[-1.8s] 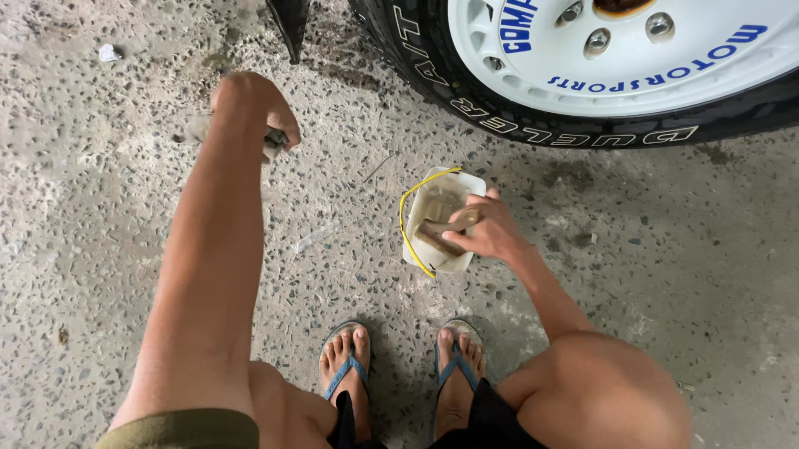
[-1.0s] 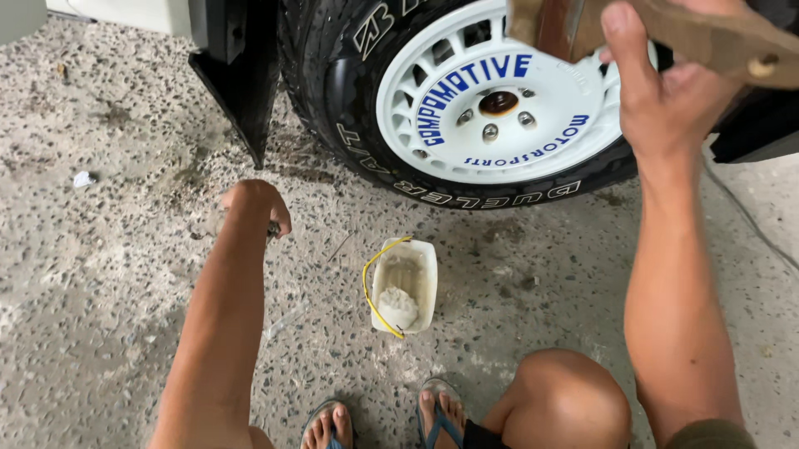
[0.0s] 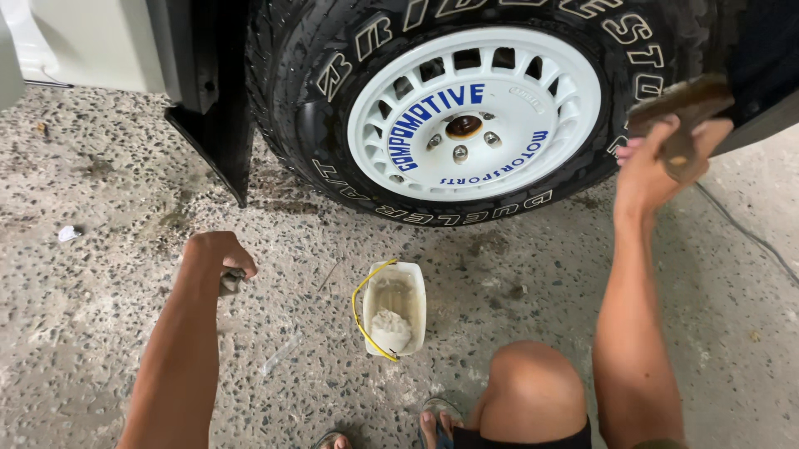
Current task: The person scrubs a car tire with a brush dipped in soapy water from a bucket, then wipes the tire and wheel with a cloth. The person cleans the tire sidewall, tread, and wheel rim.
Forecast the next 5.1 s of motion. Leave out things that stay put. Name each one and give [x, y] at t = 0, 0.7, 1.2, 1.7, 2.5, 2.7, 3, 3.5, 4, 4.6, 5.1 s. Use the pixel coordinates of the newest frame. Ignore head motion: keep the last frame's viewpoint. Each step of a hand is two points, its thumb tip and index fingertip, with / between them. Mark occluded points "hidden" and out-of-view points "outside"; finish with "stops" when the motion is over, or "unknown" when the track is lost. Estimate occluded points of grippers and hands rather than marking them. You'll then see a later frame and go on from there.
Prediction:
wooden-handled paintbrush: [678, 121] [386, 72] [647, 88] [300, 126] [317, 73] [264, 168] [442, 42] [314, 211] [289, 198] [354, 225] [366, 219]
grey cloth rag: [230, 279] [342, 354] [338, 351] [264, 420] [259, 424] [259, 423] [250, 441] [159, 306] [165, 295] [189, 304] [188, 314]
white plastic bucket with yellow handle: [395, 309] [395, 309] [383, 308] [302, 347] [289, 358] stops
left hand: [250, 283]/[239, 280] [365, 318]/[352, 322] [351, 319]/[347, 330] [266, 390]/[260, 405] [255, 391]/[259, 402] [255, 391]/[259, 402] [247, 399]/[243, 401] [157, 264]/[167, 254] [152, 262]/[171, 259] [188, 267]/[204, 255] [200, 277]/[205, 265]
right hand: [685, 120]/[685, 135] [377, 84]/[392, 93] [652, 96]/[648, 110] [306, 146]/[305, 156] [333, 91]/[328, 91] [264, 183]/[258, 174] outside/[452, 58] [309, 218]/[303, 223] [290, 206]/[290, 208] [357, 224]/[346, 221] [362, 227]/[367, 227]

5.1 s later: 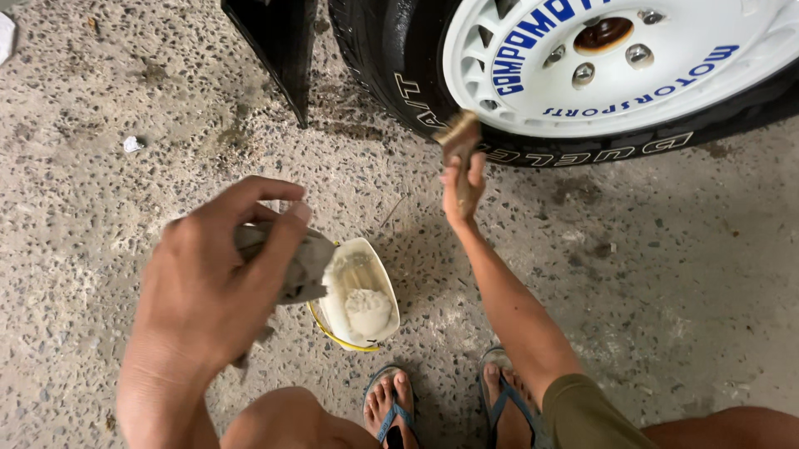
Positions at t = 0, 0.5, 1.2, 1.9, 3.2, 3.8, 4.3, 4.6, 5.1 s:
wooden-handled paintbrush: [461, 150] [409, 112] [433, 143] [646, 170] [609, 177] [609, 179] [404, 268] [353, 290] [386, 259]
grey cloth rag: [285, 266] [280, 257] [339, 226] [399, 236] [371, 267] [371, 276] [366, 275] [360, 268] [362, 260]
left hand: [299, 222]/[300, 204] [286, 207]/[294, 197] [350, 189]/[353, 178] [414, 196]/[415, 187] [387, 221]/[386, 204] [392, 224]/[386, 208] [385, 223]/[377, 211] [381, 222]/[378, 209] [384, 218]/[381, 204]
right hand: [456, 160]/[458, 160] [394, 123]/[403, 122] [426, 148]/[419, 147] [651, 177]/[624, 171] [622, 175]/[604, 171] [614, 181]/[592, 182] [402, 280]/[402, 280] [358, 299]/[365, 307] [386, 283]/[380, 277]

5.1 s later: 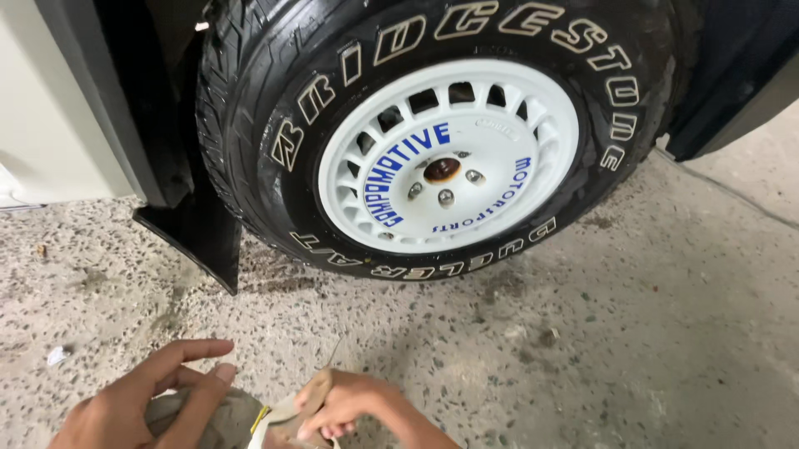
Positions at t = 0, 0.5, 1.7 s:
wooden-handled paintbrush: [303, 414] [540, 240] [500, 270]
grey cloth rag: [215, 422] [209, 416] [240, 404]
left hand: [234, 370]/[239, 357] [227, 361]/[235, 347] [258, 355]/[264, 343]
right hand: [304, 443]/[301, 438] [563, 253]/[561, 257] [510, 272]/[499, 271]

